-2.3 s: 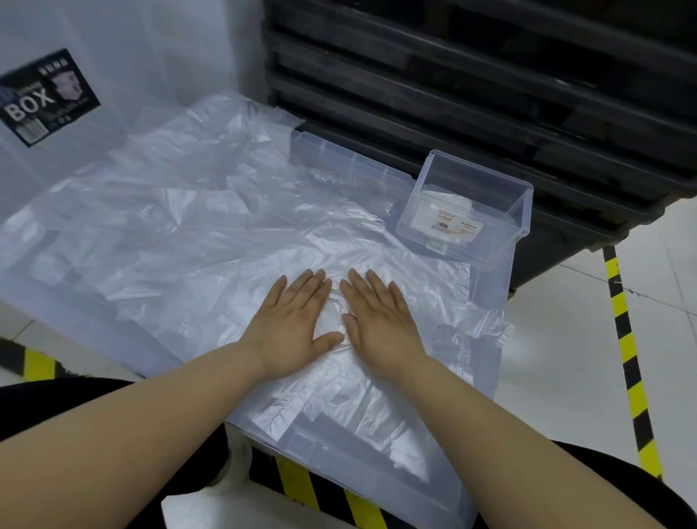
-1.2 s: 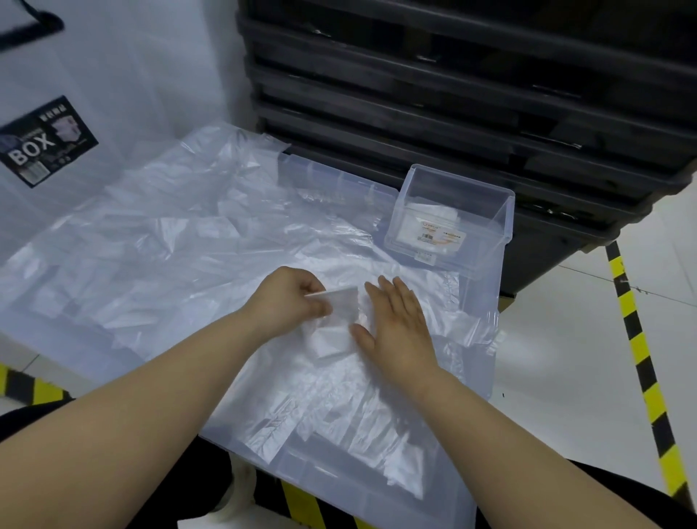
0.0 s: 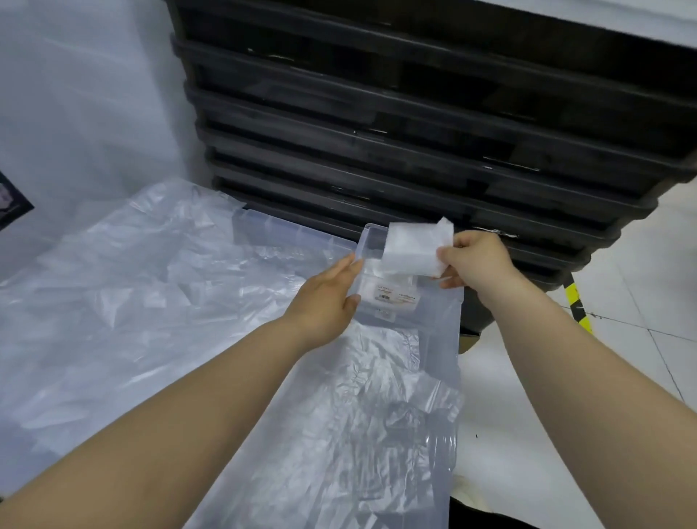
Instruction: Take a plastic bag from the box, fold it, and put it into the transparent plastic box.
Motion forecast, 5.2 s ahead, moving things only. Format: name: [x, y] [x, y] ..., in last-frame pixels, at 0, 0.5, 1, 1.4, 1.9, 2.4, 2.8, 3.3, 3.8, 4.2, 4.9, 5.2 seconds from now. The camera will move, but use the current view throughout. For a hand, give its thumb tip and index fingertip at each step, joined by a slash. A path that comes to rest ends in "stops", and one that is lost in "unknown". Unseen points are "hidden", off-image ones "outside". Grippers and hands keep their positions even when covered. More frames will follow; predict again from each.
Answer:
translucent plastic bag: [416, 248] [387, 265] [392, 273] [389, 288] [392, 278] stops
translucent plastic bag: hidden hidden hidden hidden hidden [282, 418] [279, 410] [262, 410] [305, 434] [294, 451] [287, 466] [299, 441]
left hand: [357, 289]/[361, 251] [362, 297]/[362, 252] [367, 301]/[365, 254] [364, 307]/[365, 254] [311, 356]/[323, 328] [255, 446]/[271, 391] [254, 441]/[272, 392] [265, 419]/[259, 343] [269, 485]/[289, 398] [273, 486]/[288, 396] [270, 455]/[298, 435] [267, 444]/[265, 449]
right hand: [438, 252]/[436, 254] [403, 270]/[409, 274] [414, 253]/[413, 261] [378, 278]/[361, 278] [373, 310]/[362, 307] [304, 413]/[310, 378] [303, 369]/[294, 346] [309, 366]/[300, 375] [363, 395]/[369, 364] outside [283, 522]/[290, 441] [345, 452]/[336, 463]

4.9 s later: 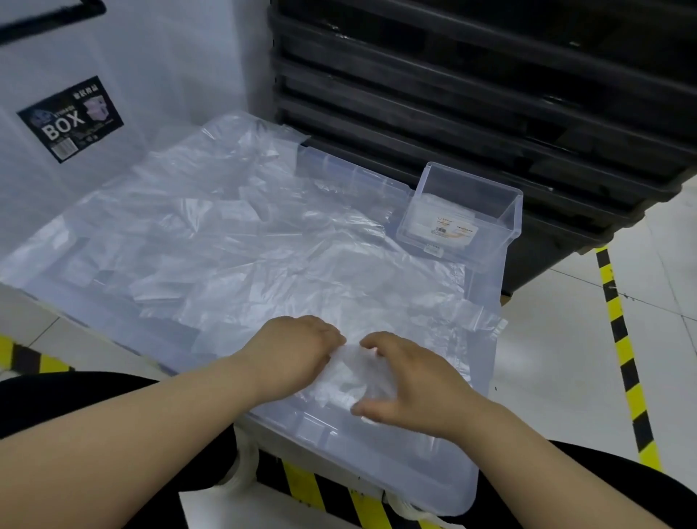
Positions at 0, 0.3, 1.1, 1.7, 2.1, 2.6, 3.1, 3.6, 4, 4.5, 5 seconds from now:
translucent plastic bag: [351, 349] [361, 333] [360, 305] [360, 312] [368, 315] [372, 320] [364, 305] [383, 312] [372, 310] [348, 301] [358, 304]
left hand: [336, 340]/[355, 334] [333, 332]/[326, 341] [302, 277]/[302, 273] [363, 374]/[376, 308] [336, 313]/[355, 278] [318, 319]/[299, 340] [307, 272]/[297, 255] [367, 326]/[370, 276] [353, 322]/[361, 272] [291, 279]/[280, 272] [333, 302]/[321, 277]
right hand: [349, 387]/[353, 332] [399, 347]/[390, 356] [441, 338]/[436, 342] [365, 348]/[380, 304] [412, 337]/[409, 294] [439, 321]/[440, 344] [446, 321]/[437, 333] [433, 299]/[442, 275] [382, 315]/[397, 280] [392, 320]/[410, 284] [389, 322]/[404, 280]

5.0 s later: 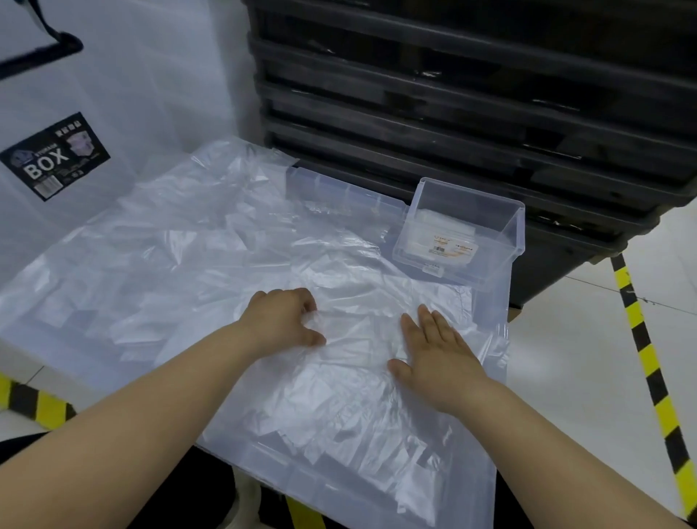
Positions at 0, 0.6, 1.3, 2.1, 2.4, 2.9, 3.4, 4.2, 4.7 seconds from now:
translucent plastic bag: [354, 333] [351, 336] [339, 301] [341, 371] [348, 373] [351, 384] [349, 344] [356, 337] [350, 336]
left hand: [327, 332]/[314, 305] [330, 324]/[327, 304] [306, 281]/[299, 300] [308, 378]/[323, 349] [309, 388]/[331, 349] [332, 402]/[334, 404] [337, 364]/[317, 370] [348, 414]/[371, 349] [348, 416]/[374, 350]
right hand: [388, 352]/[403, 304] [388, 353]/[398, 301] [382, 339]/[389, 278] [364, 401]/[347, 375] [372, 408]/[352, 397] [369, 420]/[349, 416] [354, 333]/[366, 350] [371, 310]/[389, 331] [358, 333]/[371, 348]

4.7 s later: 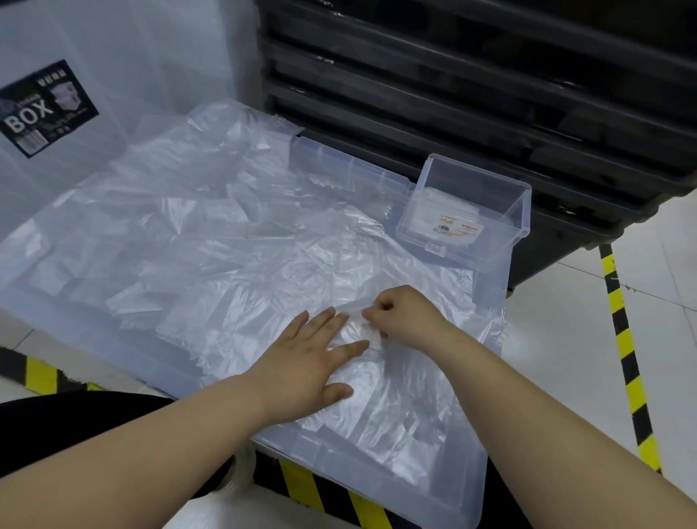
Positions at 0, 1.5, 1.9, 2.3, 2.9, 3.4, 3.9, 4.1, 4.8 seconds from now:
translucent plastic bag: [355, 311] [362, 333] [354, 338] [356, 334] [356, 314] [363, 312] [357, 311] [357, 313] [359, 303]
left hand: [354, 388]/[377, 326] [338, 399]/[358, 322] [355, 369]/[340, 354] [339, 359]/[342, 340] [336, 309]/[329, 333] [352, 314]/[347, 297] [372, 321]/[359, 276] [359, 318]/[354, 274] [364, 294]/[356, 271]
right hand: [361, 308]/[375, 324] [375, 348]/[381, 325] [368, 363]/[357, 357] [376, 331]/[365, 327] [371, 316]/[381, 329] [373, 307]/[380, 323] [362, 300]/[357, 268] [364, 312]/[359, 272] [372, 309]/[374, 267]

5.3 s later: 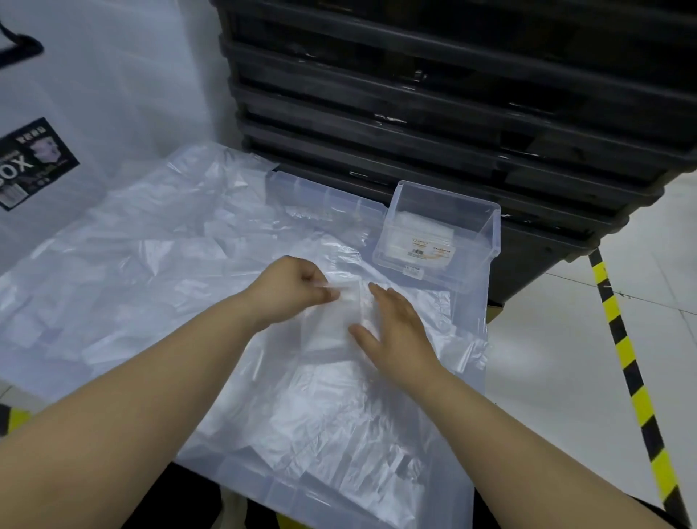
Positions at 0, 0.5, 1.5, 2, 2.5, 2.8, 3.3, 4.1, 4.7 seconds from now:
translucent plastic bag: [333, 319] [371, 260] [425, 215] [420, 225] [416, 232] stops
translucent plastic bag: hidden hidden hidden hidden hidden hidden [350, 360] [330, 366] [339, 369]
left hand: [341, 287]/[326, 292] [343, 241]/[346, 251] [402, 263]/[393, 209] [400, 265]/[394, 211] [398, 270]/[395, 212] [393, 266]/[392, 210] [325, 354]/[335, 307] [301, 387]/[311, 312] [310, 391]/[319, 330]
right hand: [349, 316]/[368, 272] [383, 273]/[378, 277] [441, 226]/[441, 226] [428, 224]/[439, 231] [407, 222]/[403, 224] [410, 217]/[405, 214] [383, 324]/[378, 303] [393, 307]/[382, 312] [392, 311]/[393, 294]

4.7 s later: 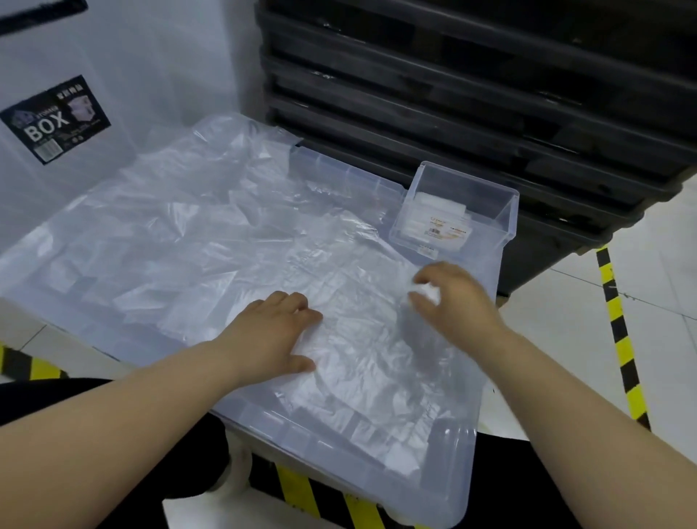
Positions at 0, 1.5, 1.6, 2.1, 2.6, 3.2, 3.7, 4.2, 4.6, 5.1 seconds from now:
translucent plastic bag: [354, 333] [329, 322] [330, 325] [320, 332] [320, 324] [345, 323] [358, 320] [354, 315] [338, 311] [358, 317]
left hand: [326, 352]/[335, 298] [309, 339]/[323, 305] [308, 327]/[303, 330] [294, 302]/[302, 303] [240, 319]/[223, 325] [360, 334]/[367, 290] [350, 328]/[369, 284] [347, 331]/[359, 276] [283, 308]/[274, 290] [325, 306]/[343, 284]
right hand: [407, 283]/[409, 269] [336, 344]/[339, 352] [329, 344]/[336, 328] [350, 343]/[370, 370] [417, 335]/[421, 356] [427, 339]/[427, 346] [441, 343]/[438, 351] [345, 345]/[363, 298] [387, 350]/[404, 298] [392, 351]/[399, 296]

